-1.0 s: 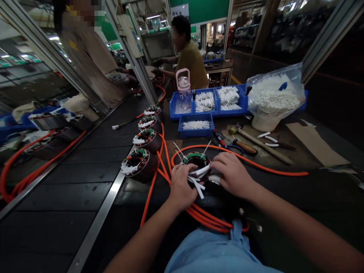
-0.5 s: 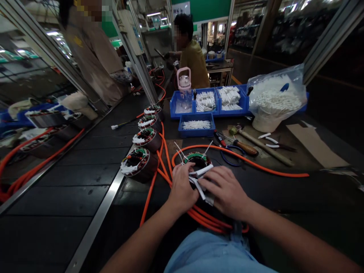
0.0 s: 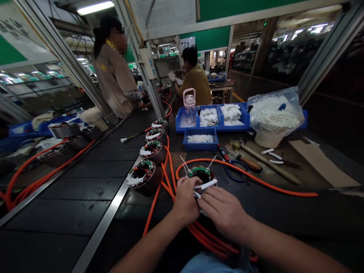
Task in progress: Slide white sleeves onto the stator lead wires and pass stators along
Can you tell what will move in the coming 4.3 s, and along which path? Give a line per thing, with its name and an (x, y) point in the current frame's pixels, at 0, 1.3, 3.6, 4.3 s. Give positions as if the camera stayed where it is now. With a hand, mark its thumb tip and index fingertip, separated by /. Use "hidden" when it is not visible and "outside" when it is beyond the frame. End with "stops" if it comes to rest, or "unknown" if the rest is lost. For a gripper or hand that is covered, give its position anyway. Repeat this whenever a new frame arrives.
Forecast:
stator with white-sleeved leads: (201, 183) (202, 184) (209, 189) (200, 184)
orange cable with white connector: (166, 115) (166, 115) hidden (126, 151)
left hand: (197, 197)/(202, 185) (208, 199)/(202, 192) unknown
right hand: (204, 209)/(197, 204) (206, 194)/(205, 195) unknown

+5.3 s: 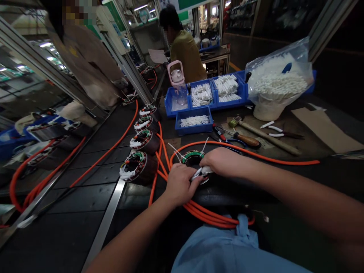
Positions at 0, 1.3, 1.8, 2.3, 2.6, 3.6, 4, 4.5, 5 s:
stator with white-sleeved leads: (195, 167) hidden (196, 169) (198, 166) stops
white insulating sleeve: hidden (229, 102) (225, 157) (217, 165) (215, 169) (204, 178) (202, 182) (199, 179) (201, 174)
right hand: (206, 168)/(206, 171) (231, 104)/(229, 102) (231, 156)/(228, 149) (223, 165)/(220, 163) (226, 168)/(221, 168) (214, 178)/(210, 177) (215, 187)/(203, 182) (210, 184)/(197, 182) (212, 169)/(198, 167)

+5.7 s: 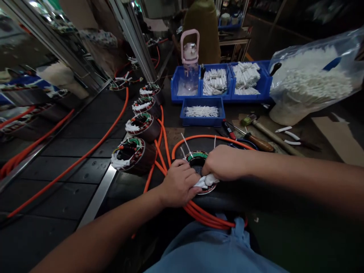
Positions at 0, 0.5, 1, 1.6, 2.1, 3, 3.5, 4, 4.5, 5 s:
white insulating sleeve: (202, 182) (206, 188) (205, 189) (204, 189) (205, 189) (206, 188) (207, 188) (207, 188) (206, 190) (203, 189)
left hand: (203, 189)/(199, 183) (200, 193)/(205, 182) (210, 195)/(208, 184) (209, 193)/(207, 185) (210, 192)/(209, 185) (210, 192)/(212, 184) (218, 198)/(213, 182) (209, 188)/(211, 185) (209, 191)/(211, 185) (210, 200)/(207, 174)
right hand: (213, 176)/(213, 180) (239, 175)/(227, 167) (221, 173)/(219, 173) (217, 173)/(220, 175) (218, 172)/(222, 173) (219, 179)/(216, 181) (221, 179)/(216, 179) (220, 174)/(219, 176) (215, 176)/(215, 178) (213, 175)/(210, 174)

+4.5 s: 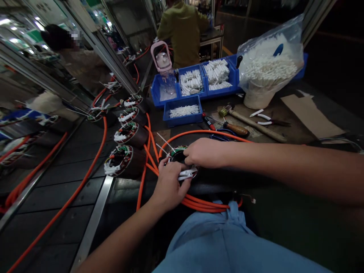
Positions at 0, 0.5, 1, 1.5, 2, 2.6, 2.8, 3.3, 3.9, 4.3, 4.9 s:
white cable tie: hidden hidden hidden hidden hidden hidden hidden hidden (208, 191) (203, 186) (196, 180)
left hand: (189, 177)/(190, 172) (192, 185)/(187, 164) (198, 180)/(184, 173) (195, 188)/(185, 168) (184, 178)/(186, 174) (185, 174)/(189, 171) (184, 175)/(189, 167) (186, 176)/(190, 166) (188, 176)/(190, 166) (188, 175)/(190, 165) (186, 178)/(195, 169)
right hand: (193, 164)/(194, 165) (190, 163)/(189, 163) (197, 174)/(196, 174) (192, 174)/(193, 179) (189, 171)/(191, 169) (250, 94)/(248, 86) (270, 80)/(268, 79) unknown

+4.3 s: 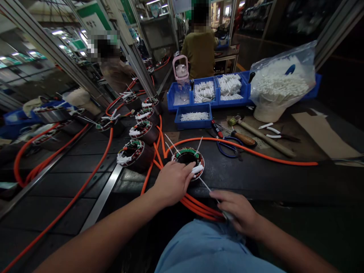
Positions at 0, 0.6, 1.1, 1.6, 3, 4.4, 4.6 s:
white cable tie: (206, 186) (200, 179) (200, 178) (199, 175) hidden (195, 152) (195, 153)
yellow-faced mallet: (259, 134) (259, 134) (259, 134) (259, 134) (259, 134) (225, 167) (227, 192)
left hand: (193, 174)/(196, 165) (191, 176)/(201, 168) (191, 175)/(201, 168) (191, 175)/(201, 168) (198, 172)/(194, 173) (201, 184)/(192, 175) (201, 183)/(192, 175)
right hand: (226, 212)/(216, 208) (204, 186)/(205, 180) (202, 184)/(206, 177) (198, 175)/(201, 175) (191, 160)/(195, 162) (225, 189)/(218, 177) (228, 199)/(219, 188)

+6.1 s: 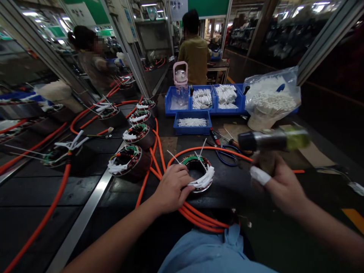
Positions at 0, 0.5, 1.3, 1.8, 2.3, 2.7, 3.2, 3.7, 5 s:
stator with white-sleeved leads: (197, 173) (198, 172) (200, 168) (201, 168) (200, 168) (201, 168) (201, 169) (203, 167) (197, 170)
white cable tie: (200, 161) (201, 160) (203, 156) (202, 157) (202, 157) (203, 156) (204, 156) (204, 153) hidden
yellow-faced mallet: (270, 153) (224, 160) (252, 136) (266, 144) stops
white cable tie: hidden hidden hidden hidden hidden (226, 205) (224, 203) (211, 186) hidden
left hand: (194, 186)/(196, 186) (194, 186)/(196, 186) (200, 183)/(201, 181) (200, 183)/(205, 178) (202, 184)/(205, 178) (198, 184)/(205, 169) (201, 182)/(204, 167) (203, 181)/(210, 174) (203, 184)/(198, 183)
right hand: (243, 173)/(239, 167) (238, 163)/(230, 160) (252, 140)/(251, 136) (267, 106)/(266, 101) (268, 114)/(267, 108) (263, 259)/(255, 247) (255, 249)/(247, 241) (216, 195)/(212, 183) (202, 173)/(207, 173)

